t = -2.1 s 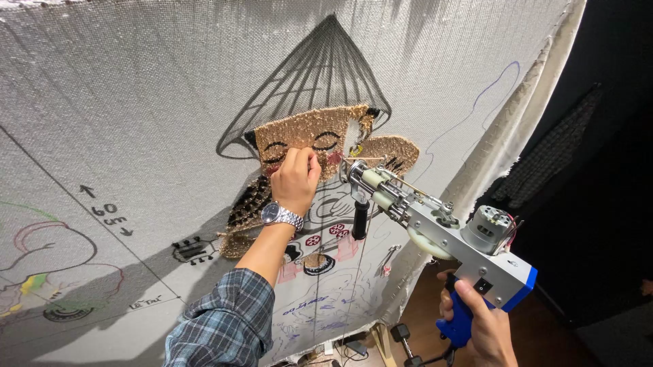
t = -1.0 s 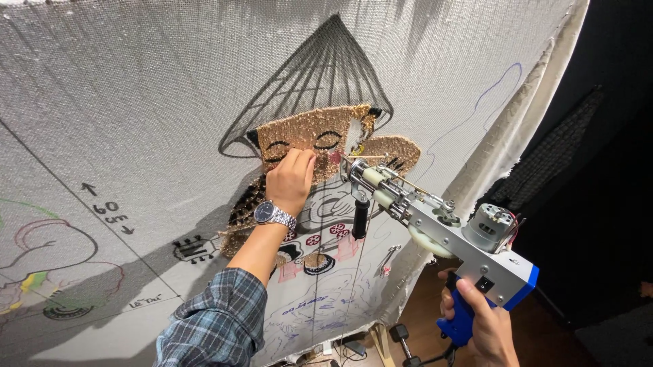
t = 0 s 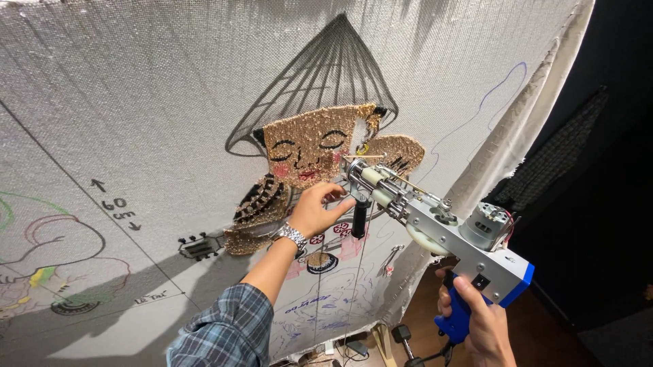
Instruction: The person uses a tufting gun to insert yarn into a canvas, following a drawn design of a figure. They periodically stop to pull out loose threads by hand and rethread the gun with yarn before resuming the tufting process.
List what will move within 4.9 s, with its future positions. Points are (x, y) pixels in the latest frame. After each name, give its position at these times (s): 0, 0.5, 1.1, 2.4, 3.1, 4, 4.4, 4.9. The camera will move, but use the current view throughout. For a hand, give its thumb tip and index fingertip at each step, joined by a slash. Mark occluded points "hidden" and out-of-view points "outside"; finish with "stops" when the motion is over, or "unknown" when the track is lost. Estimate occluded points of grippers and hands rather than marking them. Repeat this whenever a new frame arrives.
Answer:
silver and blue tufting gun: (447, 236) (438, 234) (429, 229) (388, 224) (383, 219) (387, 220) (400, 225) (437, 239)
left hand: (353, 204)/(342, 194) (379, 222)/(370, 210) (373, 216)/(365, 208) (326, 191)/(316, 200) (324, 184)/(314, 193) (325, 184)/(316, 193) (341, 195)/(328, 201) (372, 212)/(373, 214)
right hand: (457, 277)/(443, 275) (450, 274)/(437, 272) (435, 269)/(426, 267) (380, 270)/(382, 266) (376, 265)/(377, 264) (380, 265)/(382, 262) (395, 275)/(396, 259) (438, 291)/(433, 293)

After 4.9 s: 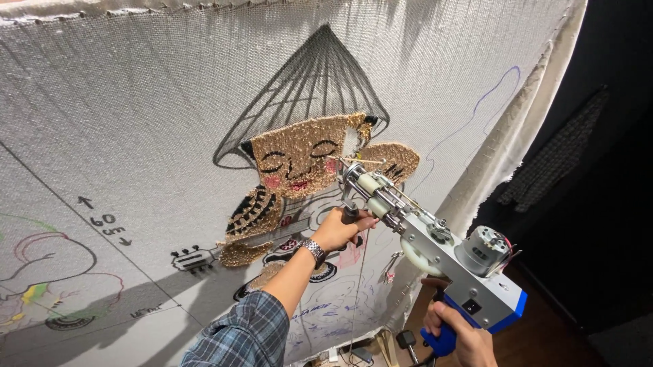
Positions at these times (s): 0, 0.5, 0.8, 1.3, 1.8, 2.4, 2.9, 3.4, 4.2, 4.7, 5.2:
silver and blue tufting gun: (439, 250) (436, 252) (425, 249) (422, 247) (416, 243) (383, 238) (382, 235) (395, 234) stops
left hand: (372, 222)/(373, 224) (369, 228)/(369, 223) (365, 224)/(365, 225) (365, 222)/(364, 223) (364, 218)/(364, 218) (344, 212)/(342, 211) (340, 209)/(336, 210) (334, 205)/(321, 213) (327, 199)/(314, 208) stops
right hand: (439, 304)/(435, 306) (437, 304)/(427, 285) (428, 300)/(418, 283) (424, 297)/(417, 281) (419, 295)/(414, 280) (399, 305)/(405, 293) (395, 300)/(402, 284) (390, 285)/(385, 276) (384, 289)/(383, 282) (385, 289)/(382, 279) (390, 288)/(387, 280)

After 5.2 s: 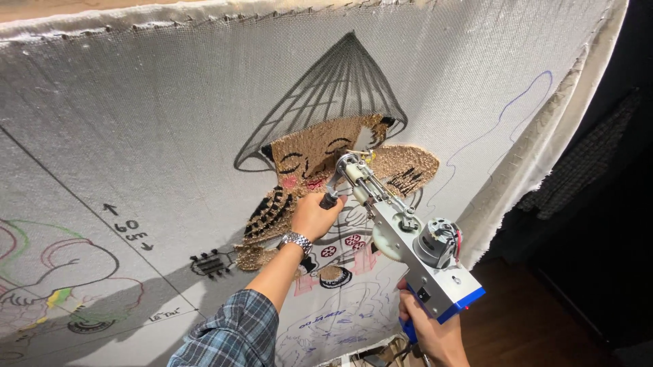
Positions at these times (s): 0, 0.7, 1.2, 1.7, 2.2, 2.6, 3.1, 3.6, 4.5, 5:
silver and blue tufting gun: (407, 241) (453, 261) (460, 265) (449, 259) (445, 253) (422, 244) (412, 243) (405, 241) (445, 252) (462, 256)
left hand: (345, 200)/(332, 211) (385, 227)/(389, 230) (391, 228)/(388, 229) (386, 233)/(386, 232) (386, 226)/(385, 228) (374, 217)/(370, 219) (352, 211)/(354, 210) (354, 205)/(345, 217) (383, 222)/(385, 222) (397, 222)/(390, 224)
right hand: (405, 296)/(402, 288) (456, 321)/(448, 295) (460, 322)/(453, 323) (452, 313)/(444, 307) (447, 306)/(438, 288) (427, 300)/(423, 282) (404, 297)/(399, 282) (401, 297)/(399, 289) (445, 308)/(434, 286) (462, 314)/(450, 290)

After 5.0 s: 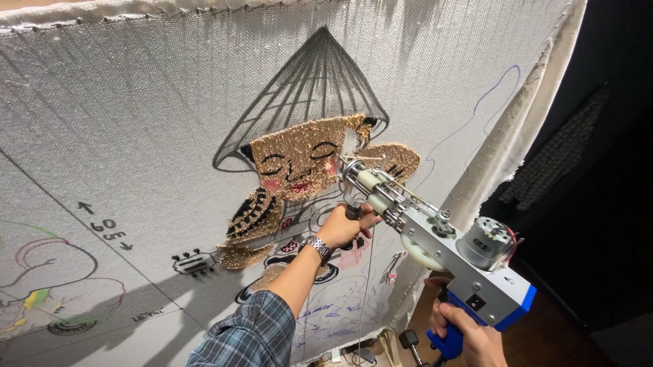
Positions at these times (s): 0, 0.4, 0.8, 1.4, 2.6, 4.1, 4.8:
silver and blue tufting gun: (442, 249) (429, 245) (428, 243) (386, 237) (386, 233) (442, 246) (451, 249)
left hand: (378, 219)/(373, 220) (372, 223)/(367, 224) (371, 223)/(369, 224) (350, 213)/(348, 213) (344, 208)/(342, 208) (370, 211)/(371, 210) (317, 169)/(314, 171)
right hand: (443, 306)/(432, 282) (434, 300)/(420, 282) (430, 297)/(419, 280) (407, 303)/(413, 284) (390, 292)/(387, 279) (446, 304)/(437, 309) (451, 308)/(436, 285)

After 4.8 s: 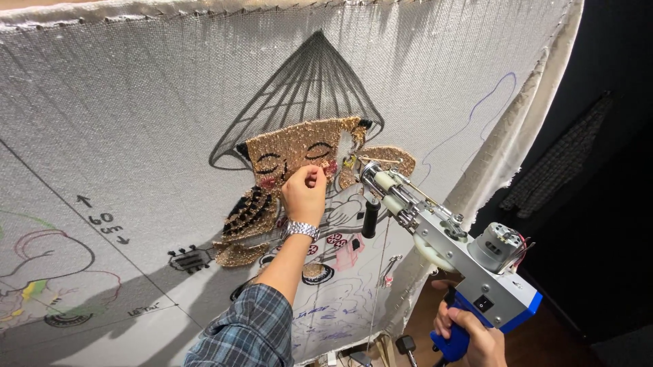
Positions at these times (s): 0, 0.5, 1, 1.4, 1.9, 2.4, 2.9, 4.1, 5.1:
silver and blue tufting gun: (452, 251) (453, 249) (451, 250) (442, 249) (432, 247) (430, 245) (397, 234) (393, 229) (436, 247)
left hand: (321, 170)/(318, 172) (335, 172)/(319, 176) (332, 183)/(329, 185) (351, 201)/(342, 193) (369, 222)/(365, 221) (368, 222)/(364, 221) (353, 211)/(349, 208) (345, 200)/(338, 197) (375, 221)/(373, 223)
right hand: (452, 309)/(437, 286) (453, 309)/(439, 283) (452, 308)/(437, 284) (447, 312)/(431, 286) (439, 304)/(423, 285) (434, 300)/(421, 281) (404, 294)/(404, 278) (392, 288)/(390, 275) (441, 308)/(426, 282)

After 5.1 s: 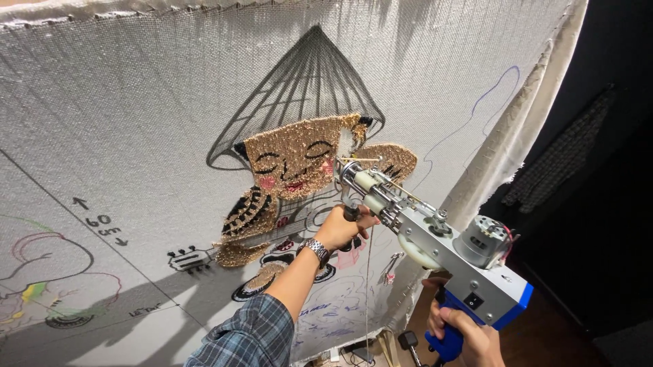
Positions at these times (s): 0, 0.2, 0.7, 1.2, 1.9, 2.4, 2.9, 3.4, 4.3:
silver and blue tufting gun: (439, 248) (428, 247) (425, 241) (395, 231) (401, 231) (407, 228) (442, 243) (382, 248) (290, 256)
left hand: (376, 222)/(373, 223) (369, 225)/(365, 224) (368, 221)/(368, 221) (356, 208)/(349, 206) (356, 199)/(351, 204) (357, 200)/(355, 197) (377, 216)/(375, 216) (322, 239)/(321, 246) (248, 268)/(247, 269)
right hand: (444, 312)/(428, 285) (436, 308)/(421, 286) (430, 302)/(415, 278) (405, 296)/(414, 290) (396, 288)/(396, 277) (401, 285)/(395, 269) (448, 307)/(430, 281) (455, 307)/(409, 280) (328, 174)/(331, 181)

